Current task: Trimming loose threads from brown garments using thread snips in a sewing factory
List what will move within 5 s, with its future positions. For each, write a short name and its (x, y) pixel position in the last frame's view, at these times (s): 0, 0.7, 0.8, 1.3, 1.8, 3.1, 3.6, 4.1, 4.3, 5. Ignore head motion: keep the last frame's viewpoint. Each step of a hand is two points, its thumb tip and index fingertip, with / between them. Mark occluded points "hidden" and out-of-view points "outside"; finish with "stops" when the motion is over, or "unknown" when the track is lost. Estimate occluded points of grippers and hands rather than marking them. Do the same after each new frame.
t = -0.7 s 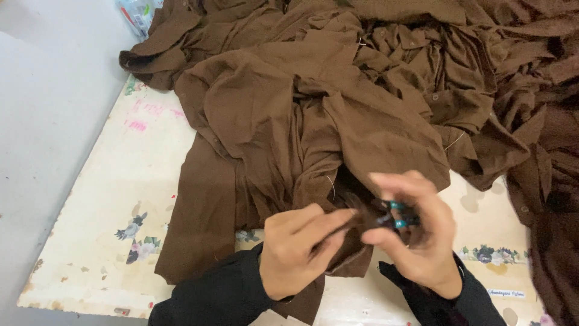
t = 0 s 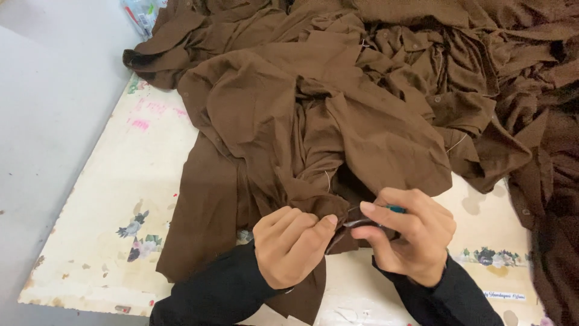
black and teal thread snips: (373, 216) (446, 224) (416, 215) (371, 218) (477, 235) (386, 247) (383, 253) (401, 210) (387, 211) (413, 209)
left hand: (333, 217)/(327, 226) (343, 234)/(324, 263) (345, 235)/(324, 262) (346, 235)/(330, 259) (326, 216)/(320, 236) (365, 238)/(368, 227) (360, 246)/(369, 197) (348, 223)/(353, 195) (346, 225)/(349, 195) (338, 216)/(342, 223)
right hand: (357, 227)/(370, 206) (398, 218)/(391, 222) (403, 232)/(391, 213) (368, 221)/(368, 209) (423, 239)/(420, 253) (345, 226)/(351, 197) (359, 231)/(346, 218) (385, 239)/(384, 188) (370, 216)/(382, 197) (397, 214)/(386, 195)

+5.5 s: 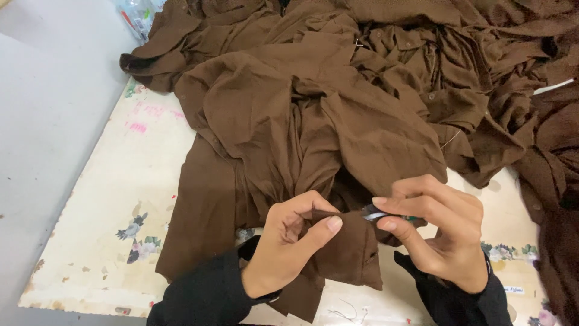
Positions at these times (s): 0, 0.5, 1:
black and teal thread snips: (387, 214) (425, 193) hidden
left hand: (339, 218)/(338, 230) (329, 206)/(334, 214) (276, 176)/(285, 155)
right hand: (382, 214)/(379, 204) (418, 217)/(415, 180) (327, 216)/(331, 219)

